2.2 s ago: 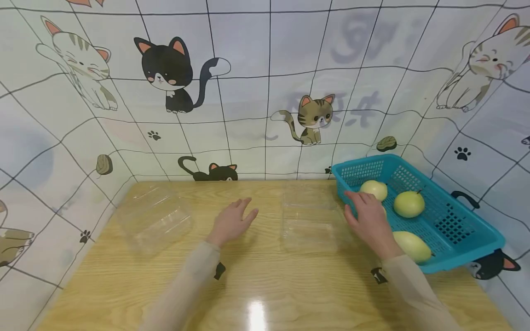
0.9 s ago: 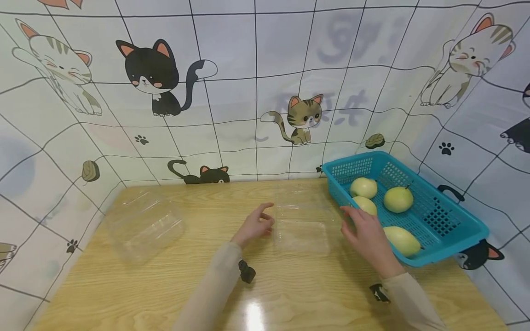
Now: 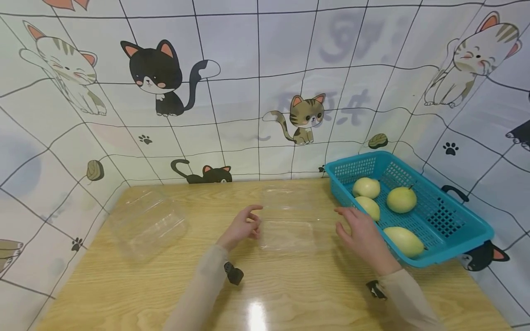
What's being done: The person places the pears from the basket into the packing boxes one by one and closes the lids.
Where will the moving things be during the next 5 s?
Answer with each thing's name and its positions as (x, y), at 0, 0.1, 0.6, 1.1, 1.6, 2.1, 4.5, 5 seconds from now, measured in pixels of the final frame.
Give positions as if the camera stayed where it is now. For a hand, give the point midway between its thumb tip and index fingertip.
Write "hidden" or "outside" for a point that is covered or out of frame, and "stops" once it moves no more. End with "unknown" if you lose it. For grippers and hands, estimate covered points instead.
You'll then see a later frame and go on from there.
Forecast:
clear plastic clamshell box: (289, 223) (287, 223) (277, 223) (270, 222) stops
left hand: (265, 215) (262, 215) (252, 217) (247, 220) (241, 220) stops
right hand: (341, 216) (340, 215) (338, 214) (342, 216) (352, 216) (367, 212) unknown

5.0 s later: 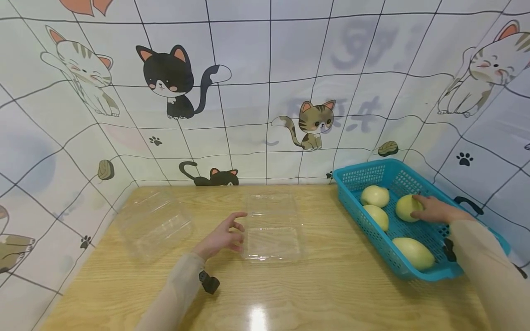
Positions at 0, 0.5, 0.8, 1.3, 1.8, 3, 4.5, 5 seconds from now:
yellow-green pear with stem: hidden hidden (405, 203) (402, 201) (402, 205) (405, 205) (394, 197) (389, 197)

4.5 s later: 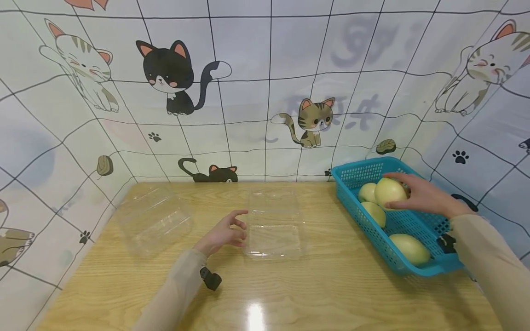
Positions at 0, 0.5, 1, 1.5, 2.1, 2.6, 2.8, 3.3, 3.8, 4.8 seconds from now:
yellow-green pear with stem: (391, 194) (386, 194) (379, 197) (372, 198) (360, 201) (348, 205) (344, 208) (336, 213) (329, 217) (313, 224)
right hand: (388, 190) (384, 191) (376, 193) (369, 195) (356, 197) (344, 203) (340, 205) (333, 211) (326, 215) (310, 221)

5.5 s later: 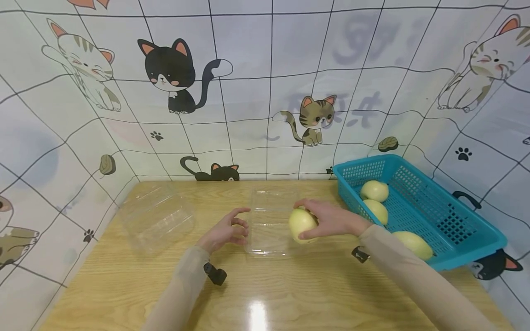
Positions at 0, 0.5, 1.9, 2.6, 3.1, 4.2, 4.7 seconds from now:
yellow-green pear with stem: (303, 224) (292, 228) (276, 234) (263, 235) stops
right hand: (299, 223) (290, 226) (270, 230) (258, 234) (259, 233) (269, 226) (278, 223)

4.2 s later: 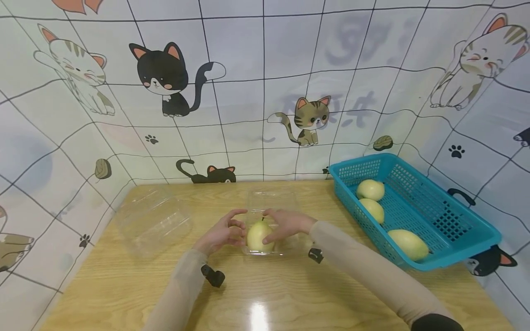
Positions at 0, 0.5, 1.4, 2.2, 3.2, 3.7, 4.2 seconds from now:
right hand: (265, 227) (274, 224) (292, 218) (314, 217) (341, 205) (352, 202) (364, 202)

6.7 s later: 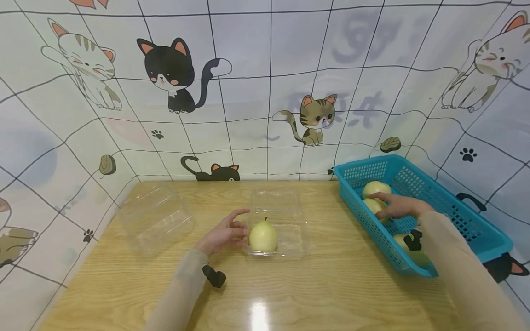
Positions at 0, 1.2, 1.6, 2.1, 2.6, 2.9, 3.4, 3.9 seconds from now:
pale yellow pear: (376, 211) (376, 209) (375, 205) (374, 201) (374, 198) (375, 195) (376, 195) (379, 193)
right hand: (376, 207) (373, 205) (373, 202) (372, 196) (374, 191) (376, 189) (377, 186) (379, 185)

